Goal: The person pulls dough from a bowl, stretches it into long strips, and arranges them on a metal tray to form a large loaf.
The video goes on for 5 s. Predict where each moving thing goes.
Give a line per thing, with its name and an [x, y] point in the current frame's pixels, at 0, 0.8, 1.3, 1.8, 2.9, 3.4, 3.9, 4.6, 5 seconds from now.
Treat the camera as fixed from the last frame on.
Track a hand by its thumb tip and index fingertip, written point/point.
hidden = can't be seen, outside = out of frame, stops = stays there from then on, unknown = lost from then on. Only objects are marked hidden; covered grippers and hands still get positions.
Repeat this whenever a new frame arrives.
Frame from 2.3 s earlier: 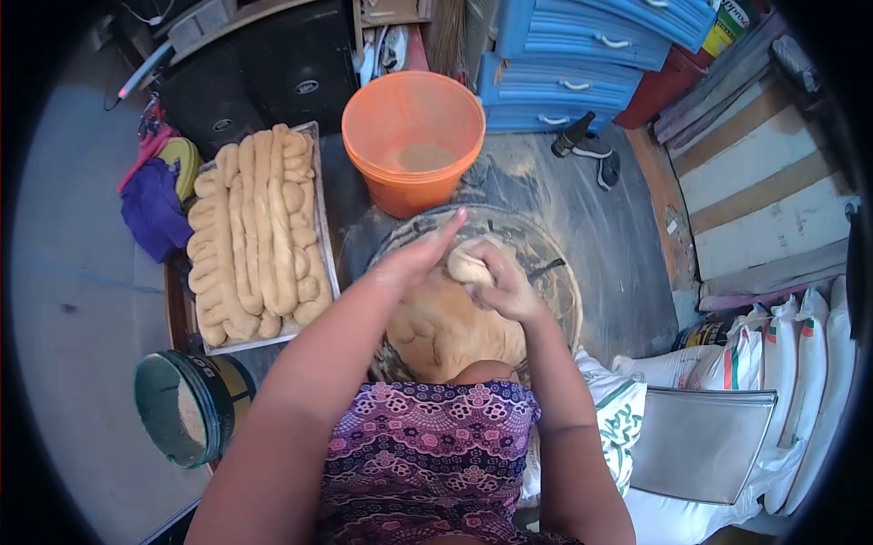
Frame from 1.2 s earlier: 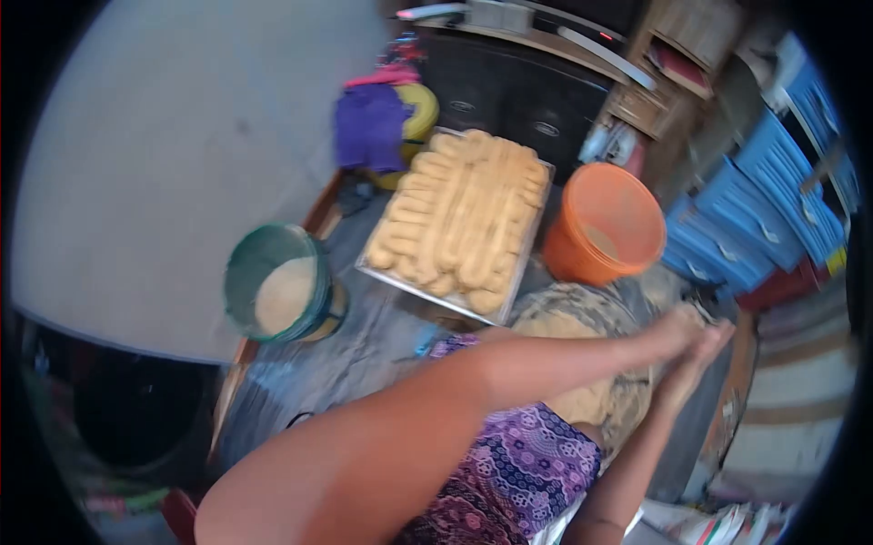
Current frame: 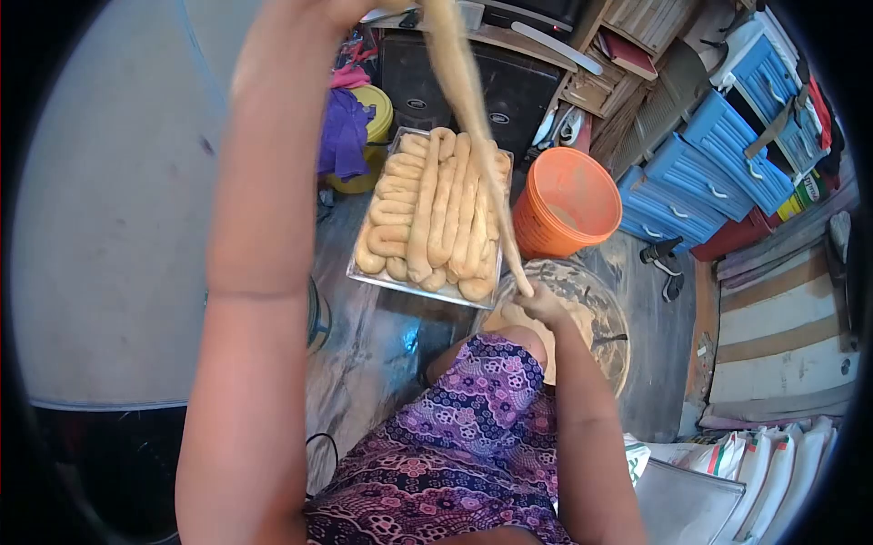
long dough strip: [500, 215] [391, 223] [408, 212] [404, 203] [406, 214] [446, 197] stops
large mass of dough: [546, 334] [546, 334] [546, 334] [546, 334] [546, 334] [546, 334] [554, 351] [542, 353] [546, 352]

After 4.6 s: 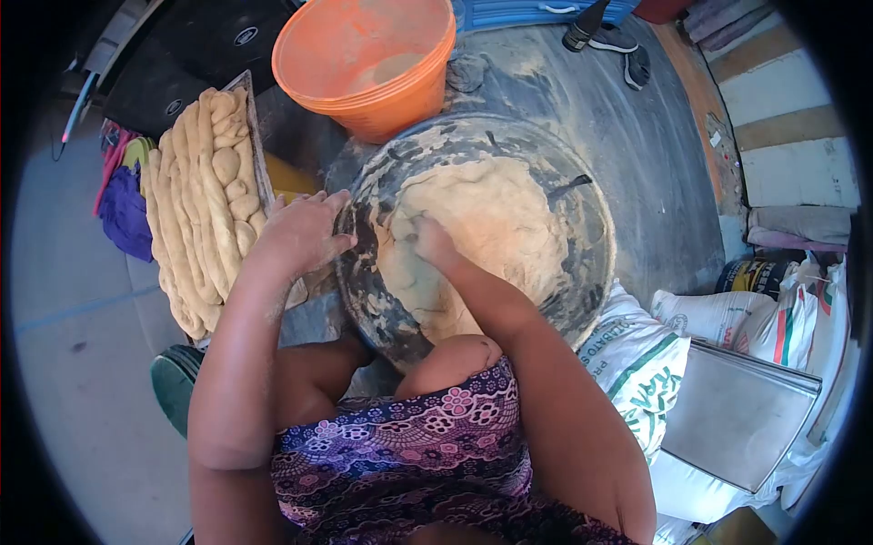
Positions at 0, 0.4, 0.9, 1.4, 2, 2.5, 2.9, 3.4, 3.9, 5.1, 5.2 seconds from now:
right hand: [413, 242]/[412, 225] [422, 270]/[418, 252] [471, 308]/[471, 277] [446, 245]/[448, 221] [439, 227]/[435, 219] [430, 220]/[438, 200] [564, 266]/[557, 245] [453, 229]/[464, 209] [557, 237]/[560, 222] [530, 266]/[531, 252] [508, 265]/[505, 239]

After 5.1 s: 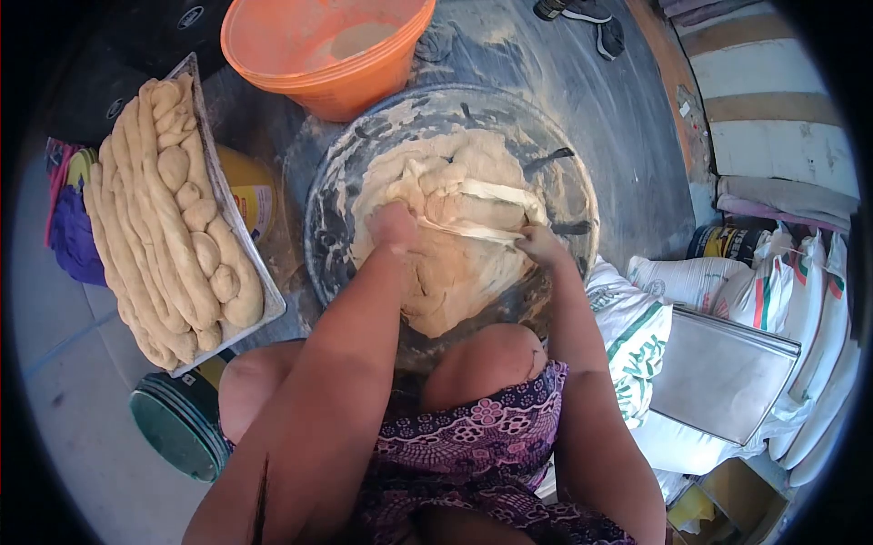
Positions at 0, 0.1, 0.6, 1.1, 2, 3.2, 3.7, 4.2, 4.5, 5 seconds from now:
left hand: [409, 226]/[408, 224] [411, 222]/[409, 215] [421, 257]/[431, 237] [453, 261]/[456, 226] [385, 196]/[393, 196] [432, 274]/[436, 252] [459, 294]/[445, 283] [449, 251]/[443, 250] [465, 239]/[457, 246] [521, 199]/[528, 195]
right hand: [512, 242]/[511, 227] [488, 243]/[483, 215] [485, 276]/[483, 258] [614, 254]/[615, 241] [448, 317]/[460, 302] [444, 319]/[445, 295] [535, 214]/[533, 203] [475, 225]/[481, 199] [551, 240]/[539, 226] [523, 263]/[518, 250]

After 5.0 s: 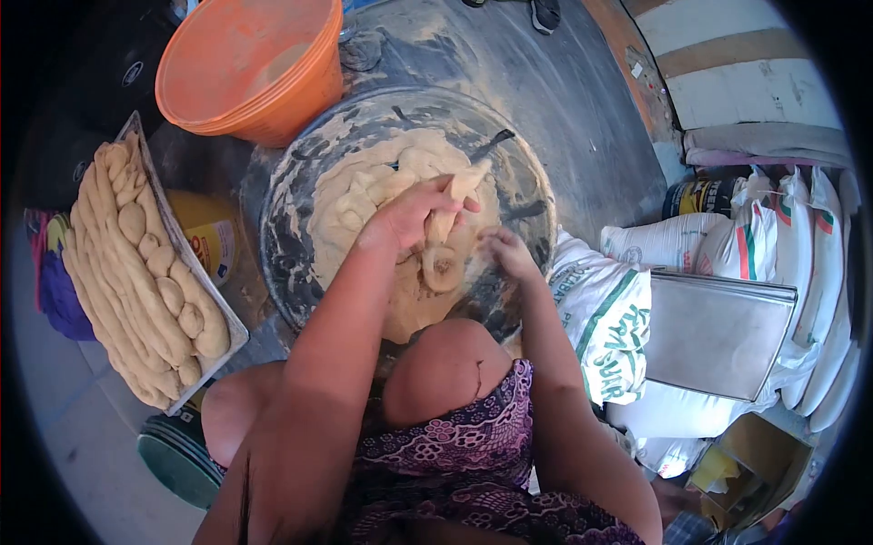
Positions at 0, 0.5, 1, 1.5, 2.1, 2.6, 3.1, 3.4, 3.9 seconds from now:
long dough strip: [447, 218] [403, 216] [393, 228] [427, 170] [393, 138] [516, 126] [542, 331] hidden hidden
left hand: [454, 190]/[465, 185] [408, 197]/[406, 188] [354, 187]/[398, 193] [417, 138]/[434, 136] [372, 83]/[419, 92] [561, 111]/[538, 127] unknown
right hand: [481, 254]/[474, 241] [451, 237]/[481, 200] [431, 247]/[426, 243] [435, 174]/[442, 144] [399, 151]/[424, 100] [473, 118]/[495, 87] [485, 196]/[452, 195] unknown

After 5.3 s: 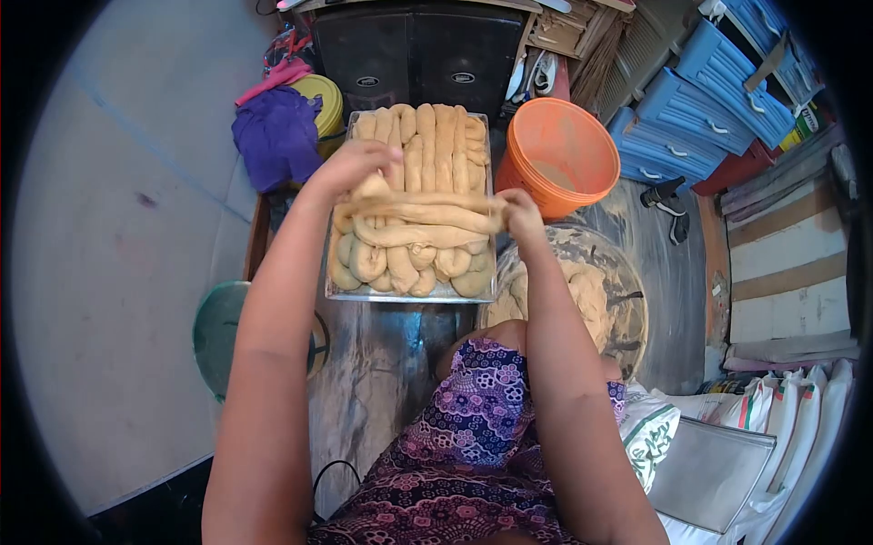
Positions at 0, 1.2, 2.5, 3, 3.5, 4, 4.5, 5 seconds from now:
large mass of dough: [566, 302] [566, 302] [571, 325] [548, 320] [549, 317] [559, 319] [601, 317] [628, 309]
left hand: [403, 166]/[399, 168] [367, 219]/[361, 180] [625, 301]/[622, 268] [600, 276]/[592, 250] [586, 275]/[575, 248] [598, 281]/[589, 256] [620, 310]/[617, 293] [683, 251]/[686, 241]
right hand: [499, 208]/[493, 198] [467, 208]/[463, 197] [600, 298]/[601, 294] [549, 332]/[554, 313] [528, 305]/[535, 297] [616, 308]/[614, 305] [707, 300]/[702, 287] [665, 304]/[677, 272]

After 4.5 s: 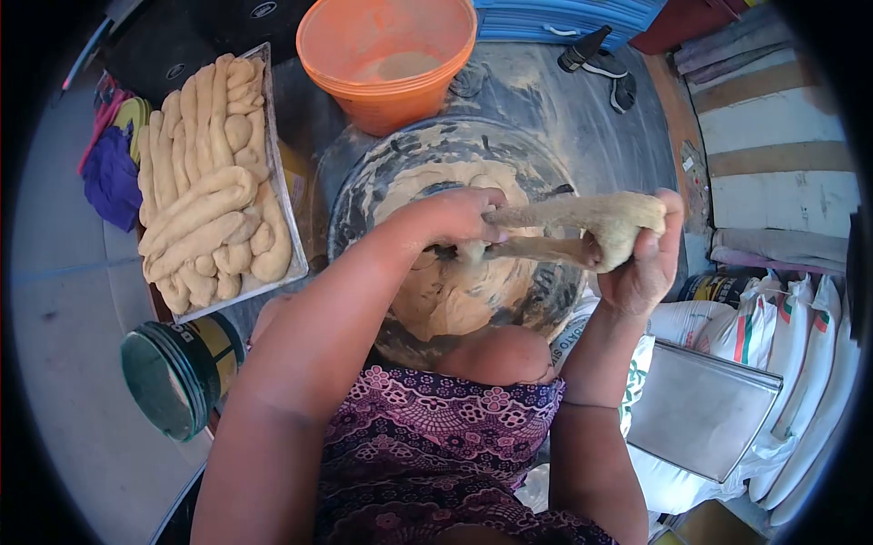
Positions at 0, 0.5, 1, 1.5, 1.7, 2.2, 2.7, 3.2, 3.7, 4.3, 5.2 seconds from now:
long dough strip: hidden hidden hidden hidden hidden hidden hidden hidden hidden [533, 214] [541, 239]
large mass of dough: [457, 266] [490, 262] [471, 260] [464, 262] [467, 256] [462, 246] [461, 247] [456, 244] [457, 242] [441, 280] [441, 280]
left hand: [500, 242]/[501, 209] [553, 132]/[562, 106] [473, 132]/[466, 115] [463, 207]/[467, 165] [466, 214]/[473, 160] [446, 238]/[445, 189] [445, 231]/[442, 182] [445, 224]/[439, 175] [442, 224]/[438, 176] [507, 260]/[528, 204] [513, 271]/[540, 205]
right hand: [650, 232]/[642, 196] [571, 229]/[596, 163] [595, 228]/[564, 224] [526, 245]/[540, 228] [501, 286]/[513, 268] [434, 306]/[428, 294] [447, 255]/[441, 247] [489, 215]/[486, 207] [472, 297]/[474, 283] [516, 233]/[517, 203] [569, 287]/[571, 176]

